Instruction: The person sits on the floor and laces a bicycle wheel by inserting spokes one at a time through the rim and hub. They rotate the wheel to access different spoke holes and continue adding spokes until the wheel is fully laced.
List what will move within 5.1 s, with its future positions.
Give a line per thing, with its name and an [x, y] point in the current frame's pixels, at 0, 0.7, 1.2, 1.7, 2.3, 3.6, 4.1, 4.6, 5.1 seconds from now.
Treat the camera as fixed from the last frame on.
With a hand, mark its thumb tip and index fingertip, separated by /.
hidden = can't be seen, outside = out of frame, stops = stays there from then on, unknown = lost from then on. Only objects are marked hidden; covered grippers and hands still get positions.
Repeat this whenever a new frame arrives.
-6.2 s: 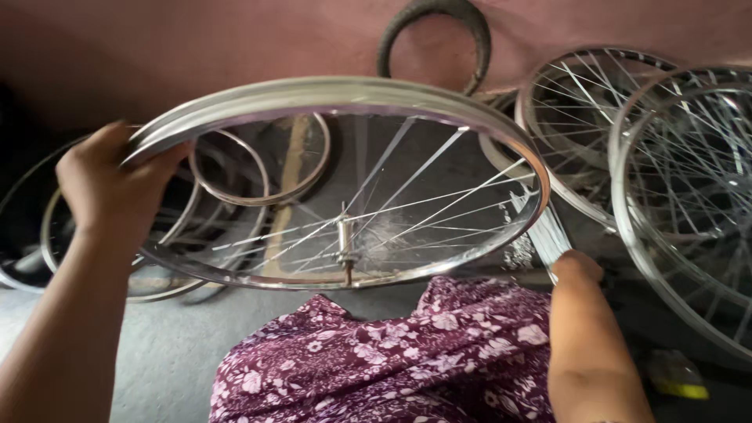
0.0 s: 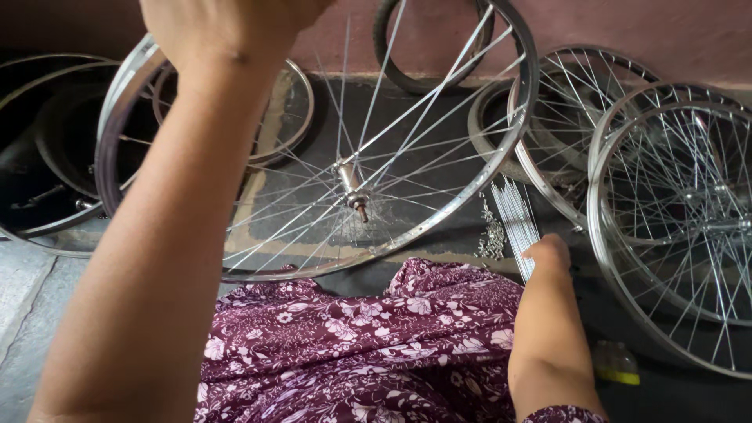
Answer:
partly laced silver bicycle wheel: hidden [324, 162] [303, 181] [301, 195] stops
thin steel spoke: hidden hidden [589, 285] [409, 310] [341, 307] [329, 284] [326, 286] [326, 273] [313, 239]
right hand: [518, 255]/[535, 250] [541, 245]/[549, 245] [561, 284]/[568, 280] [412, 385]/[406, 382] [345, 360]/[344, 355] [340, 327]/[335, 322] [337, 328]/[332, 325] [333, 295]/[330, 288] [321, 304]/[315, 264]

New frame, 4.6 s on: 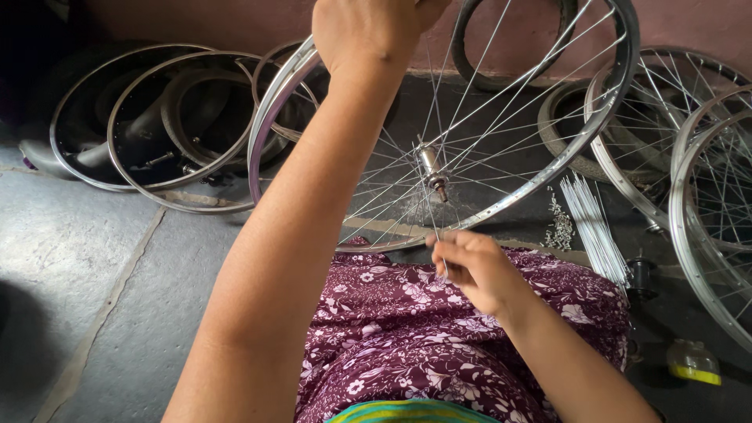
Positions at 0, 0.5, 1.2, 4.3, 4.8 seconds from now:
thin steel spoke: [434, 223] [427, 191] hidden hidden hidden
left hand: outside/[396, 11] outside/[420, 6] outside unknown
right hand: [441, 242]/[434, 239] [432, 247]/[424, 216] [450, 193]/[462, 169] [438, 173]/[461, 135] [431, 189]/[431, 169]

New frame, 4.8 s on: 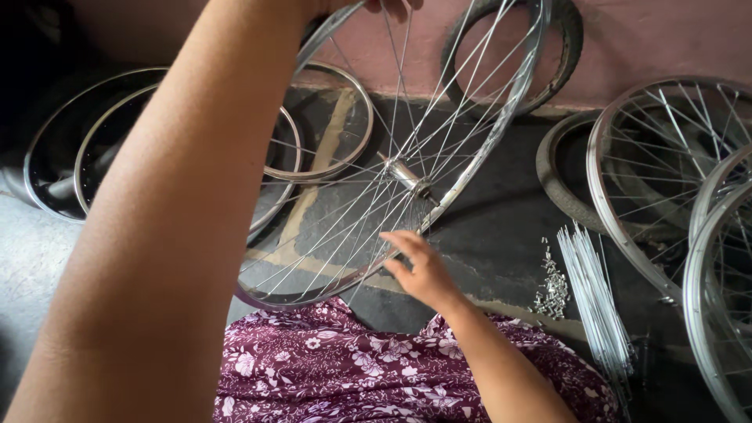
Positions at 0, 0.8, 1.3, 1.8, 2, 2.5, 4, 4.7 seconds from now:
partly laced silver bicycle wheel: hidden [339, 194] [297, 217] [315, 213] [321, 212] [331, 212] [325, 211] [323, 209]
thin steel spoke: hidden [368, 326] [395, 318] [352, 356] [346, 363] [345, 363] [419, 333] [426, 330]
right hand: [389, 260]/[388, 237] [365, 333]/[360, 323] [396, 324]/[393, 311] [362, 369]/[351, 359] [355, 373]/[341, 366] [353, 381]/[339, 369] [423, 347]/[418, 336] [434, 344]/[427, 328]

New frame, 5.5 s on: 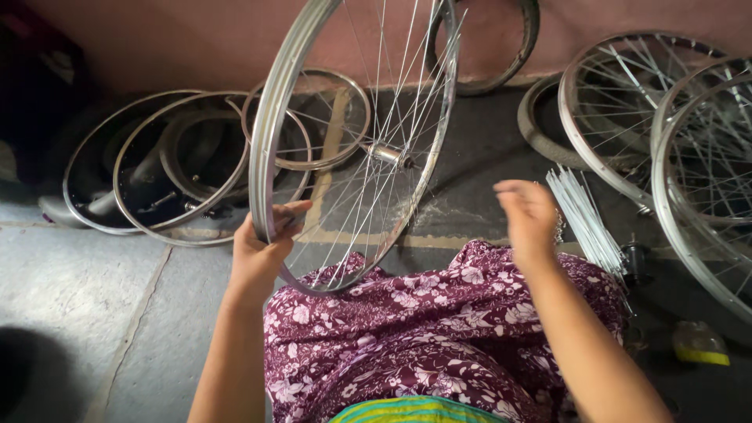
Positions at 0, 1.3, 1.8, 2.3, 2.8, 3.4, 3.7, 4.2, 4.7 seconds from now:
partly laced silver bicycle wheel: [367, 143] [360, 107] [359, 105] [369, 114] [374, 118] [385, 121] [357, 104] [353, 92] [369, 75]
thin steel spoke: hidden [359, 106] [363, 109] [363, 114] [348, 87] hidden hidden hidden hidden
left hand: [290, 242]/[288, 211] [297, 215]/[296, 189] [309, 224]/[313, 192] [320, 231]/[325, 201] [310, 241]/[316, 210] [352, 260]/[335, 229] [330, 156]/[305, 105] [326, 154]/[332, 128] [326, 145]/[315, 132]
right hand: [506, 197]/[505, 185] [379, 137]/[360, 108] [362, 133]/[344, 103] [367, 115]/[379, 132] [345, 94]/[334, 90] [362, 105]/[352, 99] [350, 117]/[351, 111] [443, 152]/[440, 146] [538, 206]/[544, 202]

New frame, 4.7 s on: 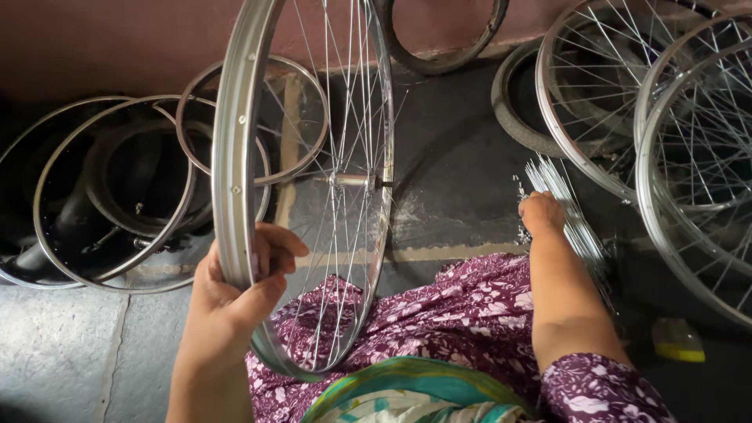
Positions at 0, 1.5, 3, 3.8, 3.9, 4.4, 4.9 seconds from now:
partly laced silver bicycle wheel: [320, 174] [345, 193] [367, 200] [367, 209] stops
left hand: [278, 283]/[261, 269] [358, 251]/[351, 226] [421, 249]/[433, 245] [429, 244]/[439, 237] stops
right hand: [521, 210]/[526, 204] [442, 282]/[438, 283] [487, 342]/[480, 341] [439, 270]/[433, 267] [439, 271]/[442, 267] stops

